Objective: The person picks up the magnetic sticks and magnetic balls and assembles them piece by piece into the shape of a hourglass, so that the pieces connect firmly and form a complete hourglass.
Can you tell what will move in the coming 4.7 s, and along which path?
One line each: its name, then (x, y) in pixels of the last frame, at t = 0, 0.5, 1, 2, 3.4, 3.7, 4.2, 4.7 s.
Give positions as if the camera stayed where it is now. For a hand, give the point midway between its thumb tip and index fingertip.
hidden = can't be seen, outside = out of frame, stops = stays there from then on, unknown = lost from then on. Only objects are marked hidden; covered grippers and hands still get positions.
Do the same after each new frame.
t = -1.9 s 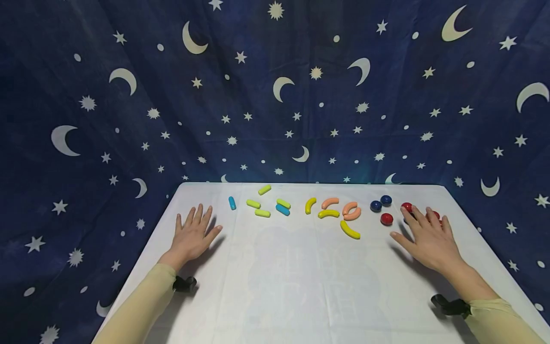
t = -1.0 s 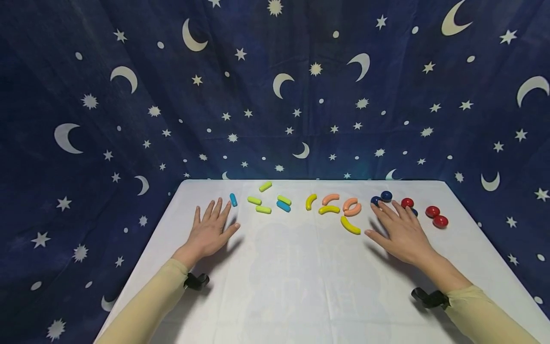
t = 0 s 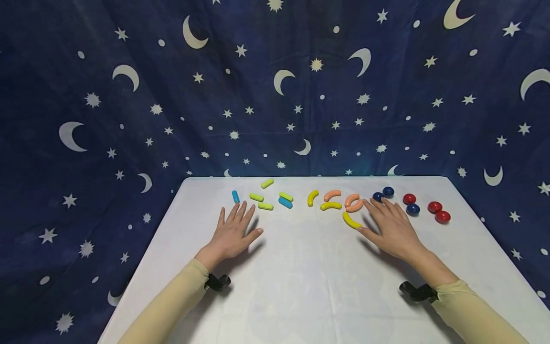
yellow curved magnetic stick: (351, 222) (351, 222) (351, 222) (332, 228) (295, 235) (289, 232) (283, 232) (283, 231)
right hand: (365, 216) (362, 222) (360, 226) (335, 233) (359, 243) (392, 240) (457, 237) (454, 216)

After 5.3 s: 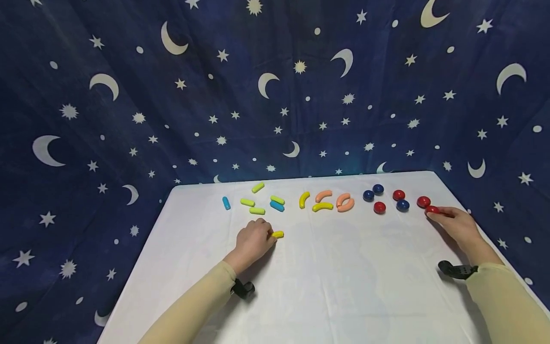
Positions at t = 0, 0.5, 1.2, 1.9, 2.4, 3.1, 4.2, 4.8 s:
yellow curved magnetic stick: (275, 235) (275, 235) (275, 235) (275, 235) (285, 231) (291, 232) stops
red magnetic ball: (432, 211) (417, 225) (359, 228) (327, 228) (313, 230) (307, 229) stops
left hand: (275, 239) (275, 238) (274, 237) (276, 237) (285, 234) (289, 237) stops
right hand: (442, 212) (423, 226) (362, 231) (330, 230) (316, 232) (310, 231) stops

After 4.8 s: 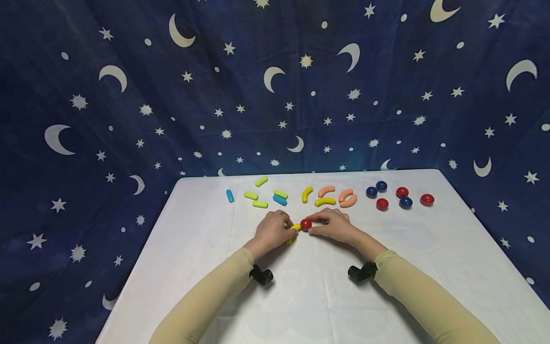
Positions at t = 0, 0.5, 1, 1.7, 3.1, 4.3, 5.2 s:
yellow curved magnetic stick: (325, 201) (325, 201) (325, 201) (325, 201) (323, 202) (332, 223) (321, 226)
right hand: (310, 226) (312, 227) (315, 221) (333, 198) (328, 201) (332, 225) (321, 229)

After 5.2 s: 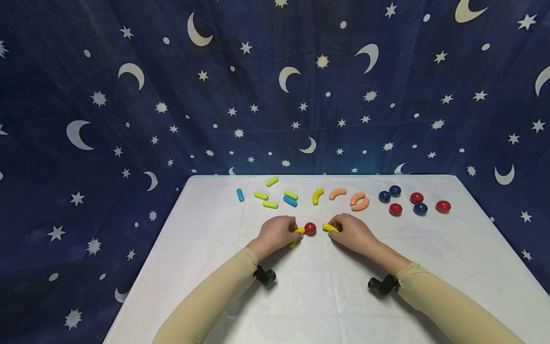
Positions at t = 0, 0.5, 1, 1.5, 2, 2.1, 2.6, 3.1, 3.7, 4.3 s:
yellow curved magnetic stick: (297, 234) (297, 236) (297, 236) (292, 249) (299, 255) (302, 258) (303, 265) stops
red magnetic ball: (310, 228) (310, 229) (310, 230) (301, 231) (300, 238) (300, 240) (296, 247) stops
yellow curved magnetic stick: (332, 228) (326, 230) (326, 231) (317, 229) (316, 228) (313, 228) (304, 229) stops
right hand: (332, 232) (326, 234) (325, 234) (316, 231) (322, 231) (319, 230) (309, 230) (319, 224) (371, 202) (445, 194)

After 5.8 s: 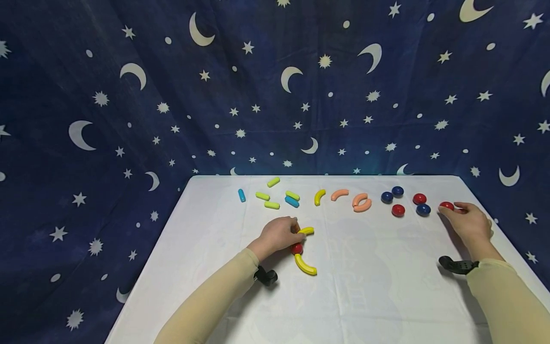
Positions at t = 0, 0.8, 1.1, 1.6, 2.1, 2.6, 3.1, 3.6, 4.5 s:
red magnetic ball: (446, 206) (446, 206) (446, 207) (447, 195) (400, 190) (357, 208) (332, 225) (322, 231) (319, 231)
right hand: (458, 208) (457, 210) (458, 209) (455, 194) (404, 189) (360, 210) (334, 227) (324, 234) (320, 234)

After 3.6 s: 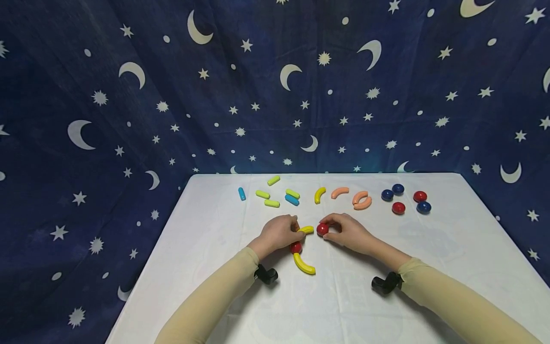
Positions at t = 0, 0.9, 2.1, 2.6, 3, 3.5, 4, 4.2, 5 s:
yellow curved magnetic stick: (302, 267) (302, 267) (320, 268) stops
red magnetic ball: (297, 247) (296, 248) (302, 256) stops
yellow curved magnetic stick: (303, 230) (303, 231) (299, 240) stops
red magnetic ball: (322, 229) (319, 230) (311, 227) stops
yellow curved magnetic stick: (319, 194) (319, 194) (319, 194) (319, 194) (319, 194) (318, 196) (314, 201) (311, 204) (322, 217)
right hand: (324, 232) (320, 232) (312, 228) (324, 201) (325, 191) (321, 194) (317, 204) (314, 205) (324, 220)

